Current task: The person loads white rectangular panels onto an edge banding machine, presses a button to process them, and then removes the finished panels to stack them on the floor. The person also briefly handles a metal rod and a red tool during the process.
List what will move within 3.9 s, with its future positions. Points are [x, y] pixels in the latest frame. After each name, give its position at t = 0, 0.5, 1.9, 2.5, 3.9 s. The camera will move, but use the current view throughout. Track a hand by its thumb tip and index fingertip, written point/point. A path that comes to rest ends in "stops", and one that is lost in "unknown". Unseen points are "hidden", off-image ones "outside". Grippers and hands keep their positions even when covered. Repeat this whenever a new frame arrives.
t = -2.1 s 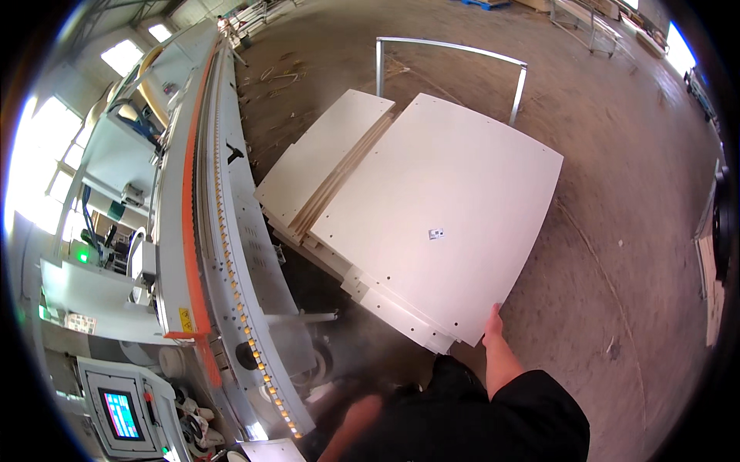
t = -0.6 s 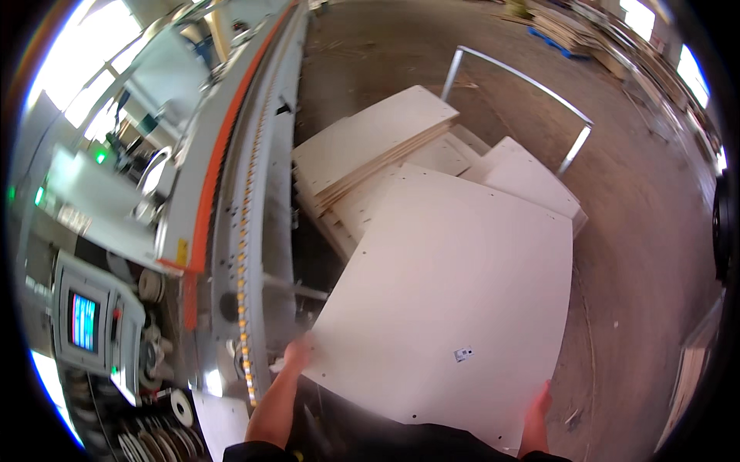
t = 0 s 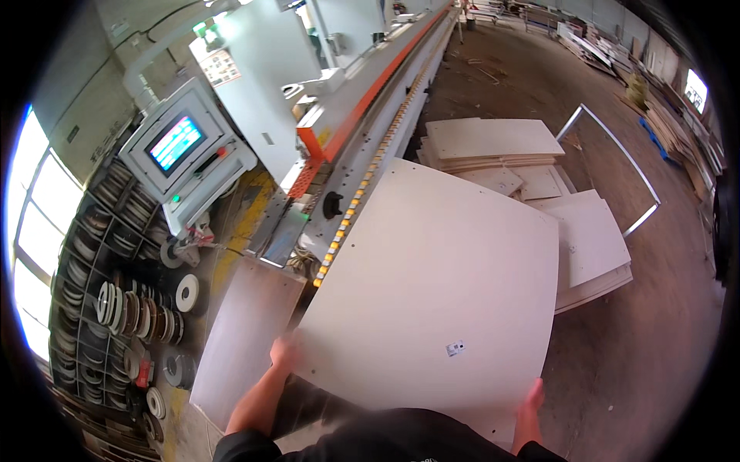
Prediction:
large square white panel: [434, 291] [384, 300] [365, 269] [380, 236] [434, 99]
left hand: [298, 330]/[296, 343] [268, 367]/[260, 357] [289, 324]/[282, 309] [308, 280]/[301, 266] [363, 335]/[364, 332]
right hand: [540, 377]/[528, 378] [498, 374]/[488, 380] [446, 344]/[447, 346] [458, 291]/[462, 293] [499, 330]/[494, 337]

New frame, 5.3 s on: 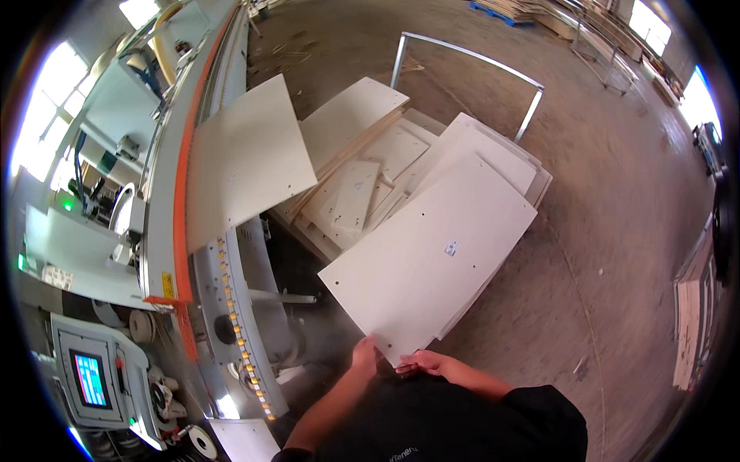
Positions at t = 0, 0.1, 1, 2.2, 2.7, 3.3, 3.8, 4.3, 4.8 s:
rectangular white panel with label: [430, 256] [425, 264] [334, 338] [253, 396] [243, 366] [153, 226] stops
plain rectangular white panel: [491, 156] [491, 156] [491, 156] [491, 156] [491, 156] [491, 156] [449, 220] [449, 223] [444, 236]
left hand: [374, 334]/[381, 334] [365, 341]/[371, 342] [299, 439]/[310, 435] outside [298, 443]/[310, 437] [320, 418]/[330, 421] [330, 437]/[328, 434] [337, 426]/[336, 423] [333, 404]/[335, 403]
right hand: [404, 353]/[397, 358] [416, 338]/[409, 347] [400, 313]/[400, 321] [275, 380]/[280, 371] [274, 339]/[275, 337] [437, 312]/[440, 316] [453, 292]/[455, 303] [465, 300]/[460, 306] [449, 319]/[438, 323]

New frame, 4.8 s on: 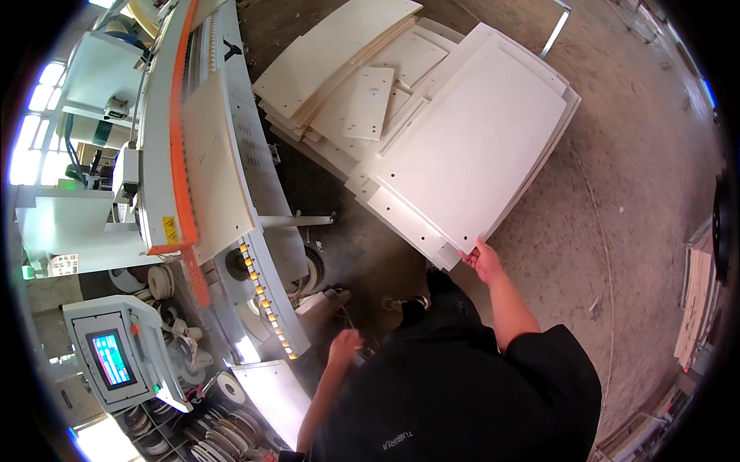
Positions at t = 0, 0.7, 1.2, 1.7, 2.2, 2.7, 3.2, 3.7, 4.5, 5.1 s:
plain rectangular white panel: [472, 144] [405, 236] [354, 291] [288, 337] [258, 370] [241, 379] [239, 347] [221, 328] [166, 145] [166, 145]
plain rectangular white panel: hidden [453, 157] [453, 157] [453, 157] [453, 157] [453, 157] [453, 157] [453, 157] [466, 141] [468, 150]
left hand: [357, 335]/[359, 335] [355, 306]/[365, 307] [324, 354]/[341, 352] [334, 400]/[339, 390] [346, 415]/[358, 409] [345, 412]/[351, 408] [337, 392]/[344, 387] [321, 366]/[327, 362] [356, 370]/[354, 369] [367, 351]/[366, 346]
right hand: [479, 237]/[467, 241] [482, 249]/[472, 256] [468, 236]/[461, 243] [370, 247]/[372, 251] [302, 313]/[308, 305] [290, 323]/[296, 312] unknown

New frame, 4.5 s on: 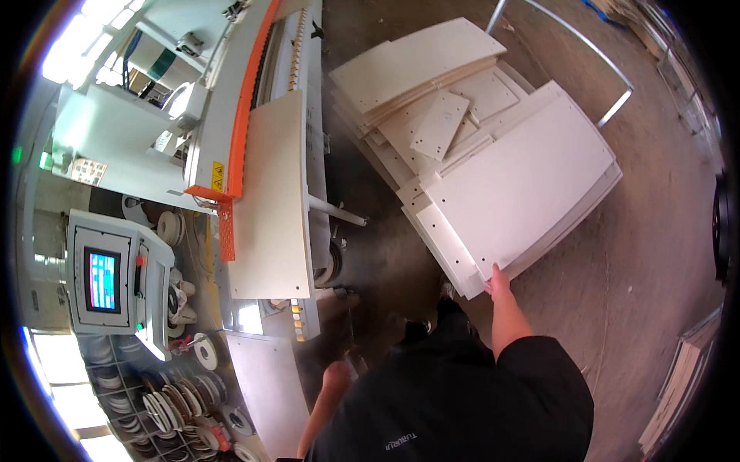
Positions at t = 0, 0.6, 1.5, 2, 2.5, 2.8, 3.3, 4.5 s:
plain rectangular white panel: [520, 185] [521, 193] [446, 253] [385, 285] [307, 315] [269, 336] [261, 343] [270, 305]
left hand: [351, 371]/[349, 369] [372, 354]/[372, 349] [344, 322]/[356, 329] [318, 364]/[335, 367] [330, 411]/[335, 402] [334, 427]/[347, 424] [337, 428]/[349, 425] [333, 396]/[340, 390]
right hand: [494, 263]/[492, 270] [488, 277]/[478, 281] [511, 281]/[500, 283] [484, 266]/[478, 271] [391, 256]/[393, 265] [344, 298]/[349, 298] [326, 304]/[328, 299] [322, 258]/[320, 254]

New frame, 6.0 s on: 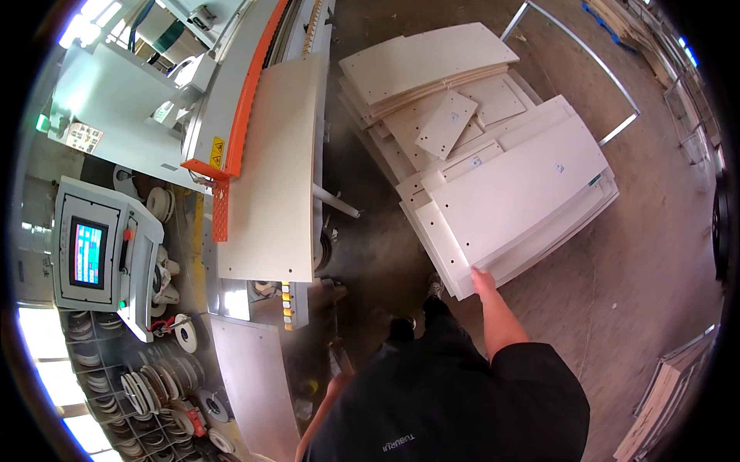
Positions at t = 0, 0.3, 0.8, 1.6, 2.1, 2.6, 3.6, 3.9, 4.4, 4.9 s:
narrow white panel with label: [520, 188] [520, 184] [520, 183] [508, 222] [494, 230] [433, 272] [273, 339] [243, 361] [216, 360] [217, 325]
left hand: [355, 379]/[355, 373] [346, 378]/[344, 371] [353, 360]/[354, 363] [349, 355]/[348, 352] [393, 298]/[396, 302] [319, 334]/[329, 339] [304, 416]/[310, 408] [316, 430]/[328, 429] [314, 427]/[315, 429] [314, 406]/[300, 410]
right hand: [469, 269]/[472, 275] [471, 250]/[483, 267] [473, 258]/[479, 264] [467, 289]/[451, 295] [440, 301]/[421, 308] [489, 280]/[479, 283] [362, 267]/[364, 274] [323, 292]/[329, 292] [291, 300]/[294, 290] [288, 255]/[291, 248]

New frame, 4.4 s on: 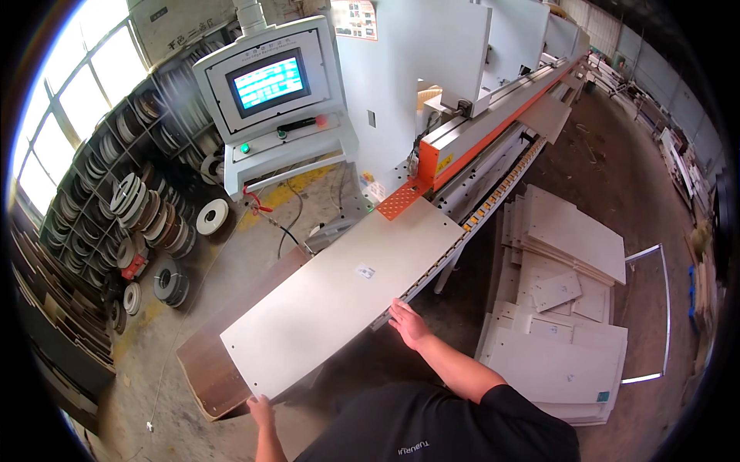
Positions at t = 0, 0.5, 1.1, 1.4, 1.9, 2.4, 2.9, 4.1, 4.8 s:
narrow white panel with label: [345, 295] [365, 271] [395, 251] [435, 241] [523, 147] stops
narrow white panel with green sticker: [552, 367] [552, 367] [552, 367] [552, 367] [552, 367] [556, 373] [561, 371] [464, 352] [356, 309]
left hand: [260, 396]/[256, 397] [295, 386]/[275, 376] [331, 360]/[307, 342] [343, 343]/[325, 324] [367, 377]/[370, 365] [342, 381]/[344, 378] [454, 375]/[454, 373] [329, 359]/[338, 366] [259, 401]/[268, 409]
right hand: [396, 306]/[393, 300] [426, 277]/[421, 273] [462, 378]/[462, 383] [472, 409]/[469, 416] [484, 391]/[475, 397] [491, 393]/[477, 391] [470, 392]/[459, 389] [511, 384]/[500, 385] [420, 319]/[418, 321]

